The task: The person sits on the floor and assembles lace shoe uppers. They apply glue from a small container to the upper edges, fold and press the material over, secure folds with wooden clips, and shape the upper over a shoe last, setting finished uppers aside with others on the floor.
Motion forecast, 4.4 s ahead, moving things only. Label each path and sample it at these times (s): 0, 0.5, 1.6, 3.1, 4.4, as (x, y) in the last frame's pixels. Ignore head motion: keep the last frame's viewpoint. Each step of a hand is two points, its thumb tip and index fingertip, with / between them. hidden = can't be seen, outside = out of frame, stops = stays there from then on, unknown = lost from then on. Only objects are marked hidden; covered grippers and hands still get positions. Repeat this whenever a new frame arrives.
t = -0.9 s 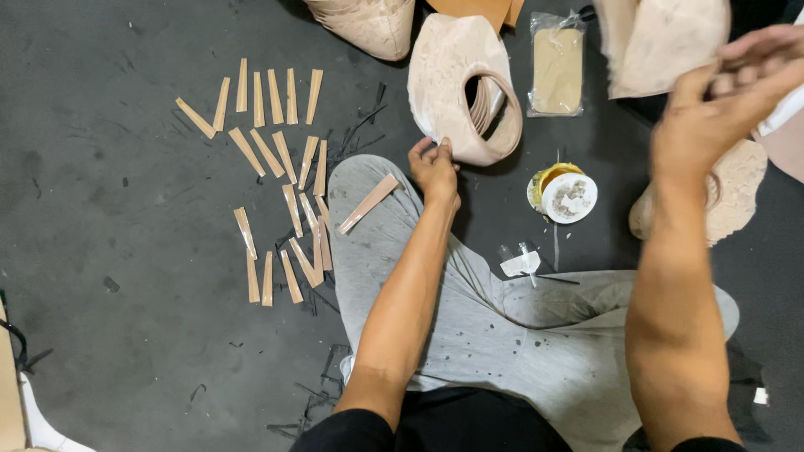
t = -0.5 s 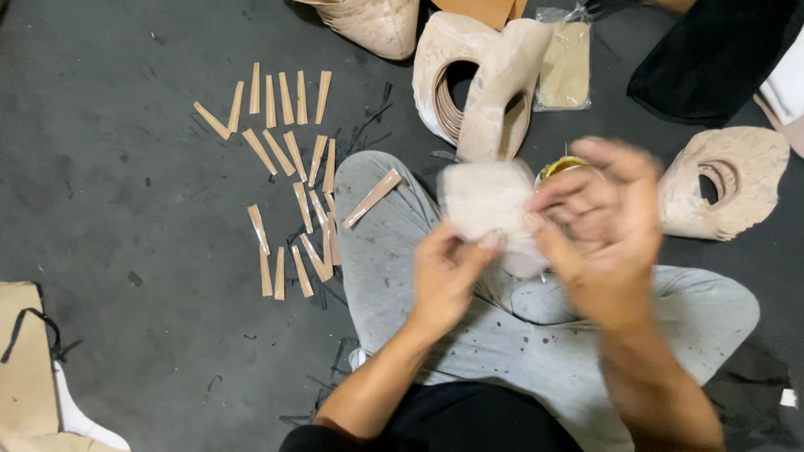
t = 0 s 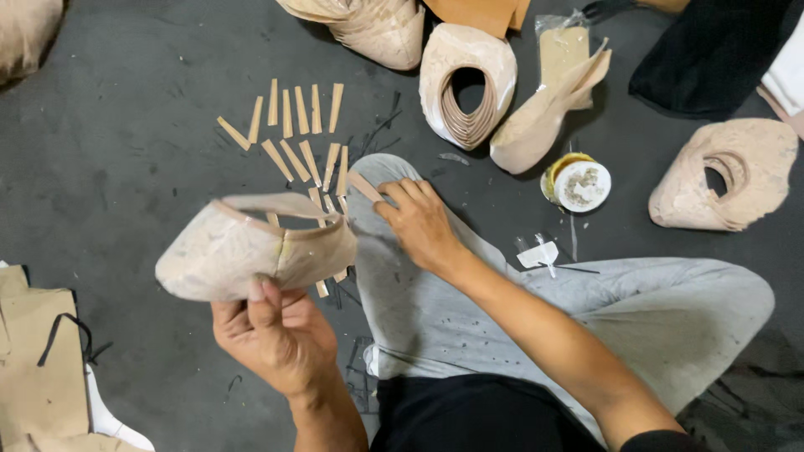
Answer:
beige lace shoe upper: (255, 251) (474, 214) (542, 235) (537, 251) (543, 248)
narrow tan strip: (366, 188) (619, 195) (657, 219) (630, 231) (587, 232)
left hand: (259, 282)/(247, 260) (462, 230)/(464, 210) (547, 262)/(541, 236) (567, 269)/(554, 245) (567, 277)/(559, 250)
right hand: (391, 218)/(377, 207) (593, 211)/(607, 192) (623, 243)/(654, 212) (603, 249)/(627, 223) (577, 246)/(569, 240)

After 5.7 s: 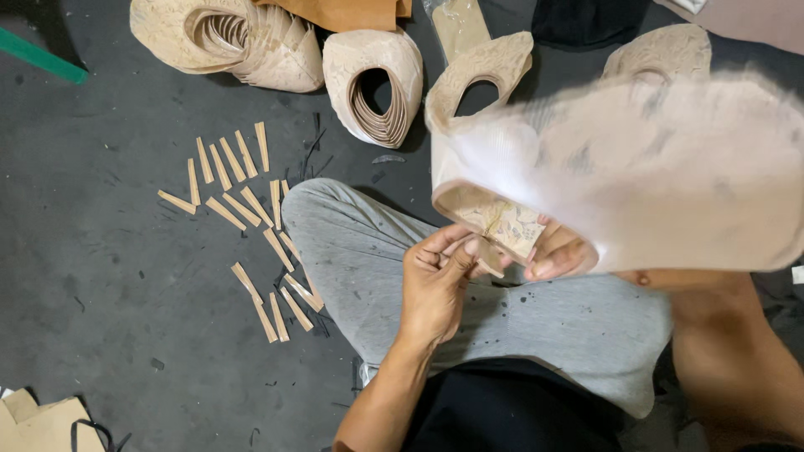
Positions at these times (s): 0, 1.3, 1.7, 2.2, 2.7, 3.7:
beige lace shoe upper: (616, 176) (534, 334) (540, 331) (544, 336) (552, 352) (565, 350)
narrow tan strip: (487, 257) (492, 244) (492, 232) (482, 225) (488, 239) (489, 233)
left hand: (475, 239)/(485, 224) (468, 238)/(471, 230) (472, 239)/(473, 231) (472, 241)/(471, 231) (482, 249)/(479, 219) (491, 240)/(499, 229)
right hand: (608, 274)/(565, 257) (524, 295)/(515, 258) (525, 269)/(520, 243) (514, 255)/(501, 223) (508, 256)/(500, 230) (510, 248)/(501, 231)

